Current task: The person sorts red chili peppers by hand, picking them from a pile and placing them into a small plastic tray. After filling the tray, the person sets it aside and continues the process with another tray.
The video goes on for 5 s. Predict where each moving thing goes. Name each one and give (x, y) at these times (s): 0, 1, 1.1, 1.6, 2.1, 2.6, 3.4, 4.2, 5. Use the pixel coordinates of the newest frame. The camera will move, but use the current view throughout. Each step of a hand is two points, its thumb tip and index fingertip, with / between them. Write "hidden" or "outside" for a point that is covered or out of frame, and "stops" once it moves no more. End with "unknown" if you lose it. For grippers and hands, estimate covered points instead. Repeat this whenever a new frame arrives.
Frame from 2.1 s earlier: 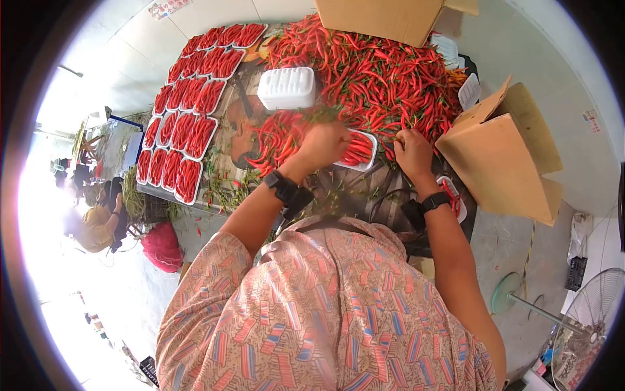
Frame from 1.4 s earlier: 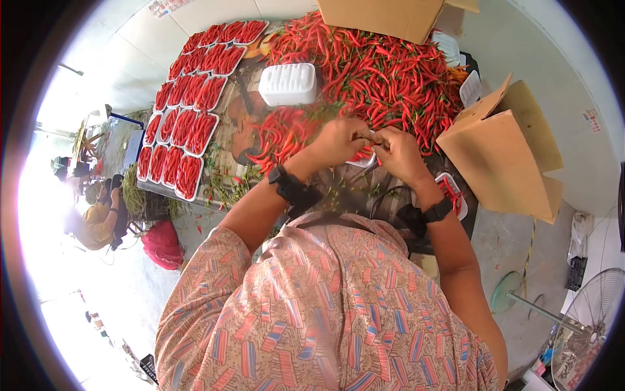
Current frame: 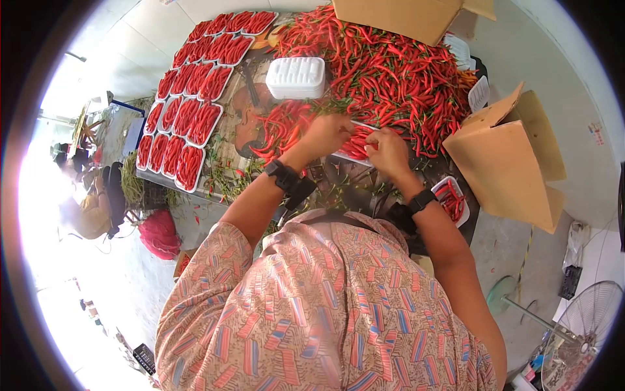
red chili pepper: hidden hidden (399, 117) (389, 131) (381, 135) (372, 134) (353, 142) hidden hidden
left hand: (348, 134)/(354, 129) (346, 135)/(345, 135) (343, 133)/(342, 133) (371, 132)/(374, 128) (372, 138)/(370, 134) (352, 164)/(356, 158) (344, 140)/(348, 135) (342, 139)/(343, 138) (340, 139)/(340, 140)
right hand: (367, 147)/(369, 141) (394, 125)/(394, 117) (400, 126)/(399, 118) (397, 139)/(397, 134) (385, 140)/(386, 135) (377, 139)/(379, 134) (358, 145)/(359, 140) (363, 147)/(362, 142) (384, 128)/(379, 122)

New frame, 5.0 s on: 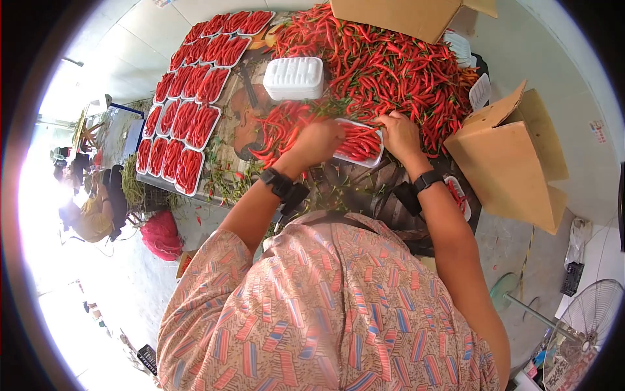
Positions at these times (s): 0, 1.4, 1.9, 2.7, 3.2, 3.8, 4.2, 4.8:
red chili pepper: (377, 122) (372, 130) (374, 135) (368, 126) (366, 134) hidden hidden hidden
left hand: (339, 140)/(339, 141) (361, 133)/(358, 129) (360, 138)/(361, 133) (354, 129)/(355, 121) (356, 134)/(357, 130) (349, 133)/(353, 131) (350, 135)/(355, 134) (347, 131)/(350, 132)
right hand: (384, 129)/(378, 122) (373, 131)/(375, 125) (377, 138)/(375, 139) (376, 132)/(376, 125) (374, 140)/(375, 132) (376, 138)/(376, 136) (371, 135)/(371, 133) (393, 122)/(388, 116)

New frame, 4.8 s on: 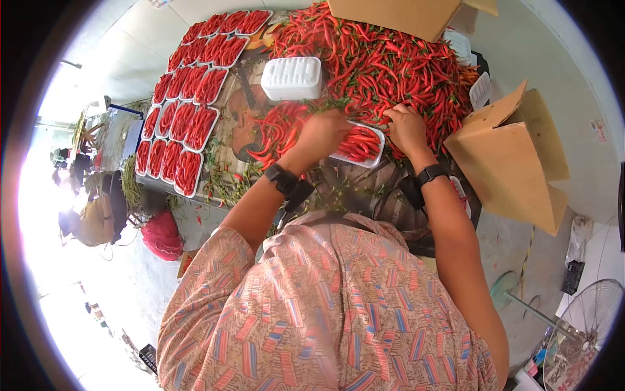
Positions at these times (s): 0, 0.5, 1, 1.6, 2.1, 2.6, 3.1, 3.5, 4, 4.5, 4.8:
red chili pepper: (387, 117) (380, 122) (375, 135) (384, 153) (366, 151) (356, 161) (360, 142) hidden hidden hidden hidden
left hand: (345, 132)/(348, 133) (361, 123)/(361, 120) (363, 139)/(363, 136) (347, 173)/(344, 173) (352, 151)/(353, 147) (350, 165)/(350, 158) (343, 141)/(345, 137) (340, 132)/(341, 132) (342, 133)/(342, 134) (347, 136)/(346, 136) (348, 136)/(346, 136)
right hand: (392, 122)/(387, 116) (391, 125)/(388, 118) (383, 143)/(379, 134) (382, 147)/(372, 144) (373, 152)/(365, 151) (361, 162)/(359, 163) (371, 143)/(370, 150) (381, 146)/(381, 143) (367, 138)/(370, 132) (366, 140)/(367, 136) (367, 135)/(368, 132)

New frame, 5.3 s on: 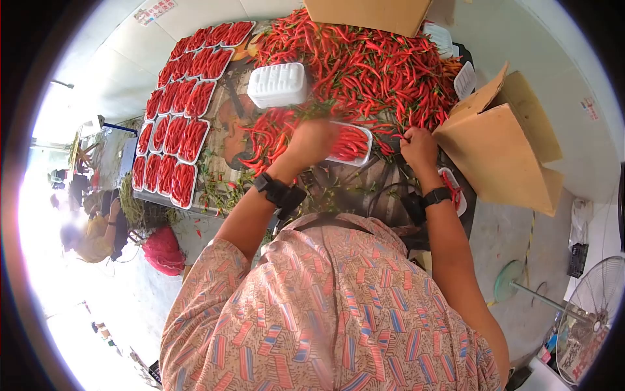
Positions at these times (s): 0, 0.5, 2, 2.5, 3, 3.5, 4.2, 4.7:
red chili pepper: (401, 137) (383, 147) (351, 126) hidden hidden hidden hidden hidden
red chili pepper: hidden hidden hidden (403, 130) (367, 147) (363, 148) (357, 148) (351, 123)
left hand: (332, 139)/(333, 135) (324, 131)/(323, 127) (337, 133)/(336, 132) (337, 132)/(339, 128) (358, 149)/(360, 143) (354, 147)/(349, 145) (352, 157)/(355, 150) (335, 132)/(336, 126)
right hand: (403, 142)/(408, 139) (388, 157)/(393, 152) (363, 133)/(362, 130) (406, 133)/(407, 129) (373, 153)/(369, 147) (367, 154)/(369, 149) (362, 156)/(361, 148) (365, 128)/(362, 120)

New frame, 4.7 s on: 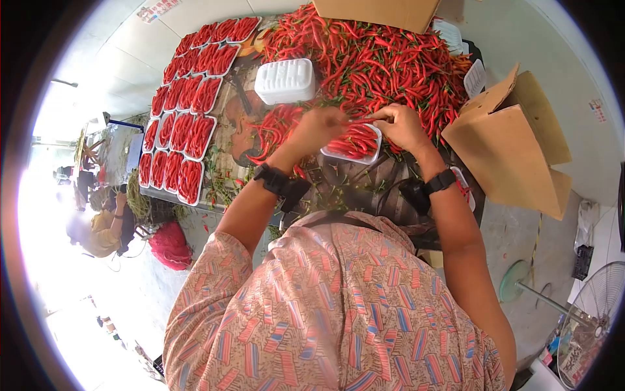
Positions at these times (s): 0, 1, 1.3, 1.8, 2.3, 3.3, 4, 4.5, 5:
left hand: (344, 130)/(345, 124) (345, 122)/(344, 116) (342, 122)/(344, 116) (337, 122)/(347, 115) stops
right hand: (375, 126)/(372, 118) (361, 124)/(360, 116) (363, 124)/(362, 117) (359, 126)/(359, 120) (358, 126)/(359, 124) (385, 177)/(390, 173) (389, 146)/(390, 134) (398, 148)/(401, 142) (390, 152)/(392, 145)

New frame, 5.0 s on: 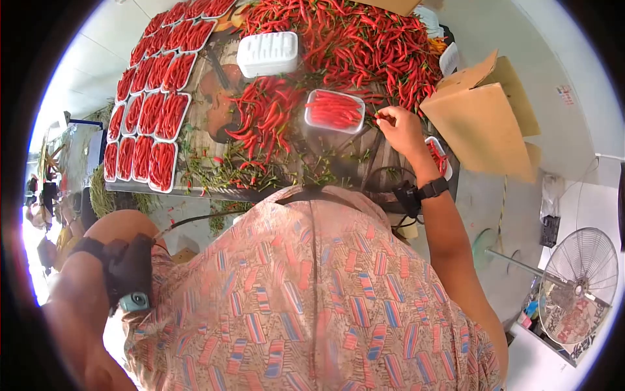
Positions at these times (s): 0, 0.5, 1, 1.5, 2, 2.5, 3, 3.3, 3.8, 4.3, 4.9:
red chili pepper: (382, 117) (379, 117) (367, 113) (357, 112) (356, 98) (356, 105) (347, 110) hidden hidden hidden hidden
right hand: (378, 121)/(379, 114) (376, 121)/(377, 114) (360, 115)/(359, 112) (354, 117)/(351, 108) (354, 107)/(353, 102) (362, 106)/(359, 101) (353, 113)/(353, 103) (353, 116)/(354, 112) (353, 117)/(354, 115) (348, 119)/(349, 117) (345, 116)/(345, 113)

